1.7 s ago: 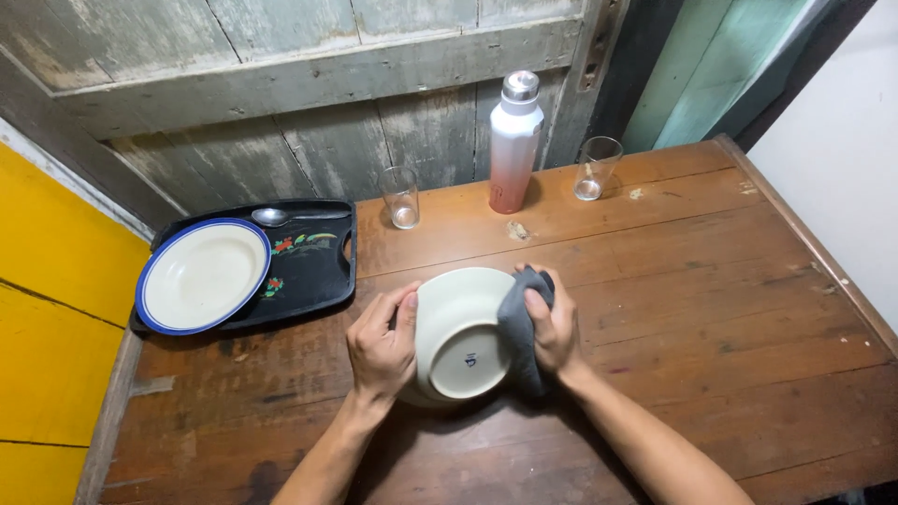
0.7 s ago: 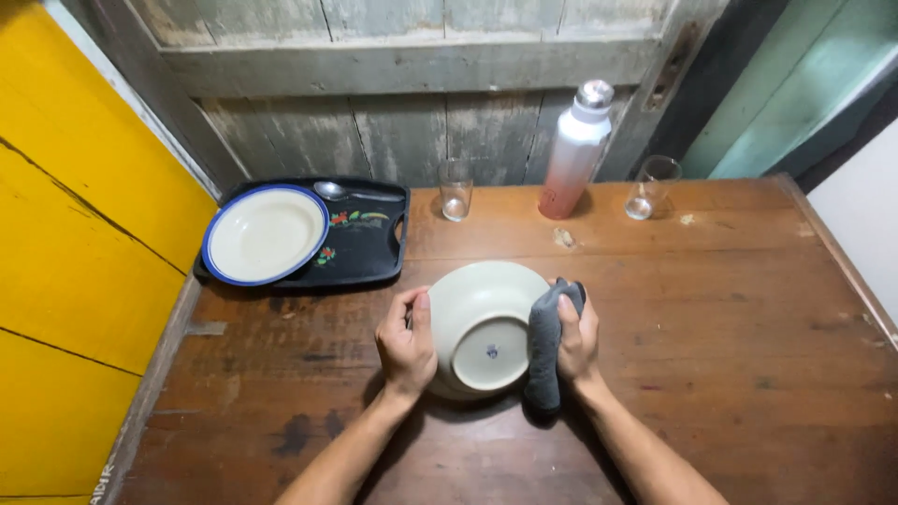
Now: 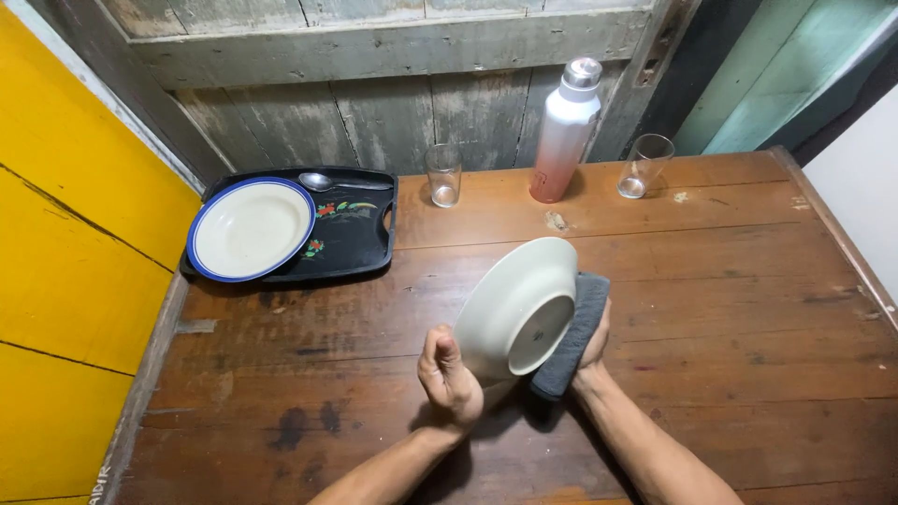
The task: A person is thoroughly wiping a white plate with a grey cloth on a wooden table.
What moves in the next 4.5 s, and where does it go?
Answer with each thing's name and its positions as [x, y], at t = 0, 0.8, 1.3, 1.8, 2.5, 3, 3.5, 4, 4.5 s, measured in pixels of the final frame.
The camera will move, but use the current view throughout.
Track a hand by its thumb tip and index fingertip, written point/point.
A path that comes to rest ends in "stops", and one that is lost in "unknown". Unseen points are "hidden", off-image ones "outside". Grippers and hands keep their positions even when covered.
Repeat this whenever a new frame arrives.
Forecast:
white ceramic plate: [521, 317] [528, 351] [526, 322] [529, 354] [534, 319] [534, 353] [517, 330] [536, 325] [530, 357]
grey cloth: [572, 337] [594, 329] [598, 332] [597, 339] [608, 328] [600, 342] [589, 339] [614, 331] [595, 343]
left hand: [442, 341]/[452, 364] [460, 337]/[483, 359] [448, 336]/[450, 363] [473, 325]/[492, 340] [456, 335]/[452, 363] [467, 322]/[469, 352] [439, 350]/[443, 382] [456, 345]/[483, 342] [470, 324]/[489, 340]
right hand: [608, 278]/[578, 271] [600, 273]/[577, 272] [620, 270]/[595, 277] [595, 278]/[581, 290] [632, 269]/[607, 263] [601, 285]/[588, 286] [611, 280]/[576, 279] [642, 275]/[611, 268] [595, 287]/[587, 297]

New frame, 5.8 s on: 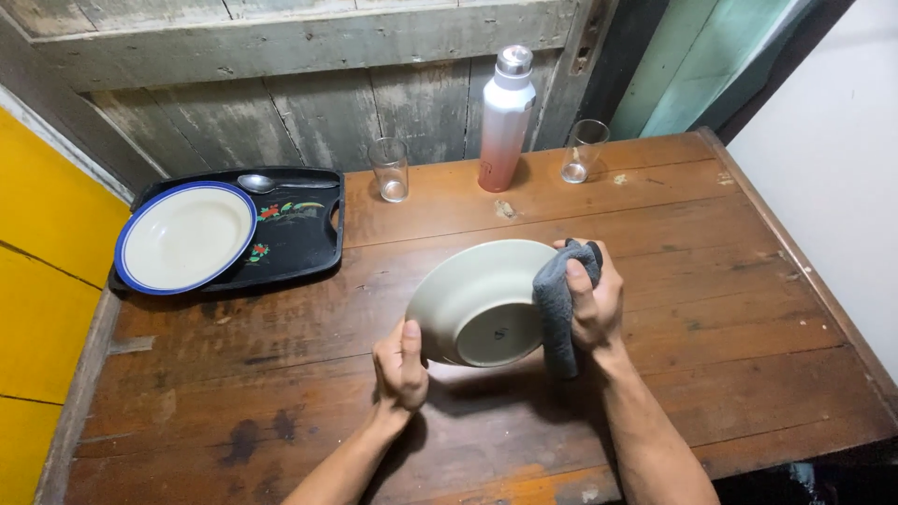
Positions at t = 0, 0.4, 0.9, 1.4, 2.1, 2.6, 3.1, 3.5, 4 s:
white ceramic plate: [485, 307] [504, 309] [507, 310] [496, 319] [466, 310] [438, 312] [450, 315] [468, 311] [476, 322]
grey cloth: [556, 304] [565, 301] [568, 303] [545, 316] [523, 308] [503, 322] [516, 323] [536, 322] [543, 315]
left hand: [410, 326]/[435, 330] [435, 330]/[456, 331] [443, 332]/[445, 359] [478, 298]/[468, 268] [427, 261]/[417, 284] [379, 274]/[378, 305] [375, 281]/[391, 317] [379, 323]/[401, 349] [395, 322]/[417, 338]
right hand: [572, 262]/[560, 248] [577, 263]/[571, 248] [577, 265]/[572, 254] [547, 282]/[552, 263] [540, 257]/[525, 253] [516, 267]/[503, 273] [527, 272]/[510, 267] [559, 267]/[524, 262] [558, 264]/[534, 259]

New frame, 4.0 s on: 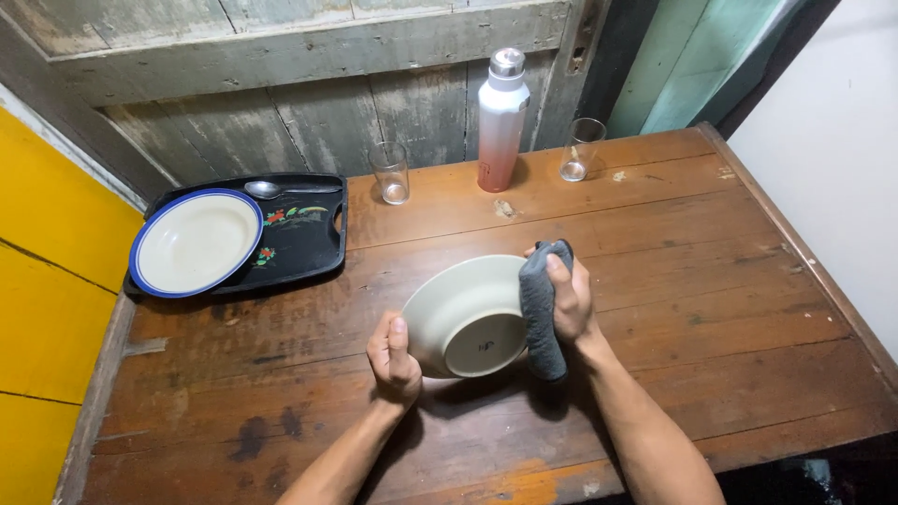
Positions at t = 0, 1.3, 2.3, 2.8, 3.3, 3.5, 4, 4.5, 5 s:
white ceramic plate: [473, 318] [458, 309] [473, 294] [496, 328] [487, 336] [472, 319] [459, 310] stops
grey cloth: [539, 310] [532, 313] [544, 307] [559, 311] [544, 315] [542, 310] [527, 312] stops
left hand: [393, 320]/[416, 335] [370, 296]/[408, 315] [392, 328]/[416, 303] [430, 309]/[445, 328] [425, 296]/[444, 324] [402, 292]/[431, 313] [377, 292]/[411, 295] stops
right hand: [551, 259]/[529, 256] [542, 255]/[518, 251] [571, 256]/[549, 247] [546, 252]/[546, 270] [536, 260]/[535, 273] [540, 253]/[530, 262] [530, 255]/[524, 266] stops

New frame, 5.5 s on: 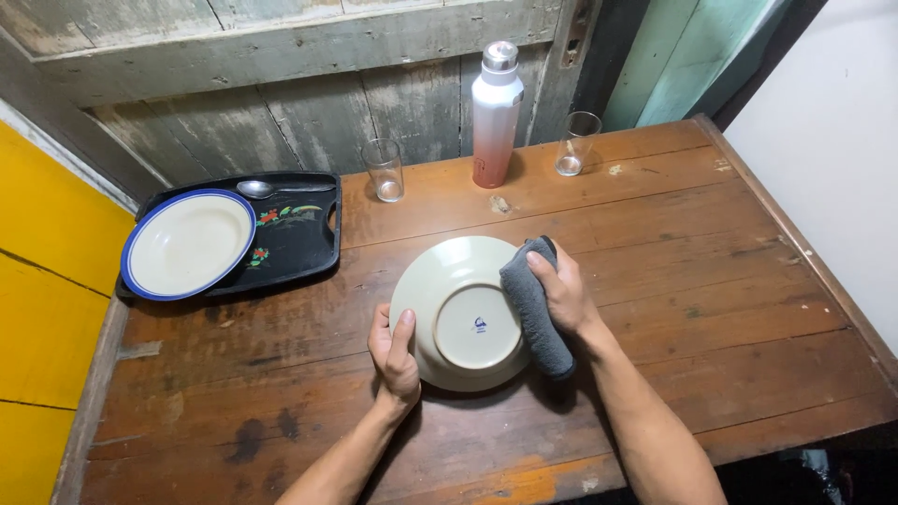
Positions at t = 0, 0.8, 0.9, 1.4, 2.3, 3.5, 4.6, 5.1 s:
white ceramic plate: [466, 314] [466, 318] [463, 314] [455, 309] [453, 307] [452, 308] [485, 312] [482, 339]
grey cloth: [530, 307] [531, 309] [528, 307] [522, 308] [520, 309] [520, 309] [552, 303] [539, 313]
left hand: [406, 307]/[411, 313] [385, 295]/[417, 307] [374, 297]/[410, 305] [362, 298]/[400, 305] [360, 299]/[396, 298] [366, 300]/[396, 295] [416, 298]/[435, 311] [419, 293]/[443, 307]

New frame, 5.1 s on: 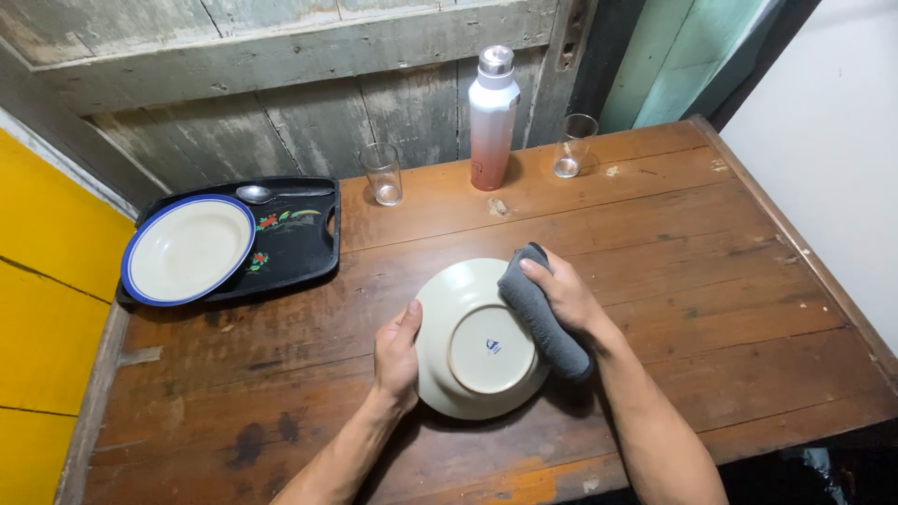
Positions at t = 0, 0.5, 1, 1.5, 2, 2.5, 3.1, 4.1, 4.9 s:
white ceramic plate: [481, 339] [447, 301] [449, 301] [479, 340] [470, 321] [455, 307] [474, 336] [496, 351] [447, 301]
grey cloth: [539, 313] [516, 311] [521, 311] [540, 317] [537, 306] [526, 310] [537, 316] [553, 318] [516, 311]
left hand: [418, 294]/[443, 308] [362, 289]/[399, 295] [378, 299]/[402, 305] [424, 293]/[438, 319] [395, 293]/[432, 321] [373, 294]/[410, 295] [417, 286]/[435, 304] [453, 316]/[454, 335] [371, 285]/[400, 306]
right hand: [521, 257]/[521, 271] [523, 252]/[508, 264] [524, 250]/[510, 255] [522, 259]/[524, 272] [529, 250]/[519, 256] [523, 252]/[517, 262] [515, 263]/[517, 266] [528, 267]/[537, 273] [522, 254]/[507, 252]

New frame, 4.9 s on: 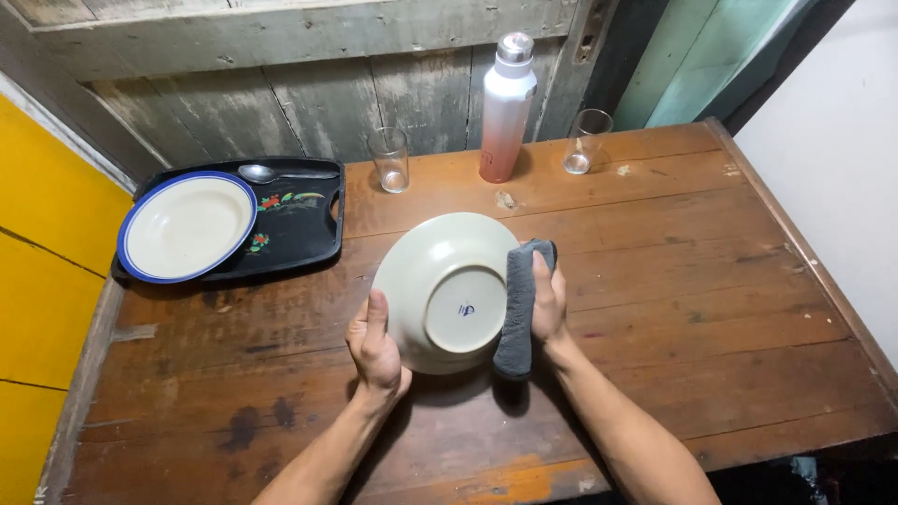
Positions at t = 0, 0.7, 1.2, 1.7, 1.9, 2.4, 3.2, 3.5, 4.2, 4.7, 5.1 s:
white ceramic plate: [450, 296] [465, 321] [454, 298] [444, 295] [452, 304] [466, 317] [466, 312] [477, 319] [468, 307] [448, 296] [448, 300]
grey cloth: [519, 309] [532, 311] [524, 308] [498, 318] [479, 324] [509, 311] [492, 321] [528, 312] [543, 309] [521, 316] [516, 313]
left hand: [375, 276]/[403, 299] [406, 284]/[423, 298] [392, 281]/[421, 308] [388, 311]/[415, 336] [412, 328]/[432, 337] [431, 351]/[433, 374] [431, 329]/[439, 362] [436, 331]/[446, 362] [404, 309]/[414, 332] [383, 280]/[393, 310] [392, 282]/[392, 309]
right hand: [529, 251]/[513, 248] [521, 251]/[519, 259] [539, 250]/[515, 265] [517, 279]/[513, 253] [477, 330]/[481, 281] [529, 279]/[525, 237] [491, 318]/[498, 264] [533, 262]/[527, 233] [553, 249]/[521, 253] [533, 258]/[514, 262] [529, 259]/[517, 248]

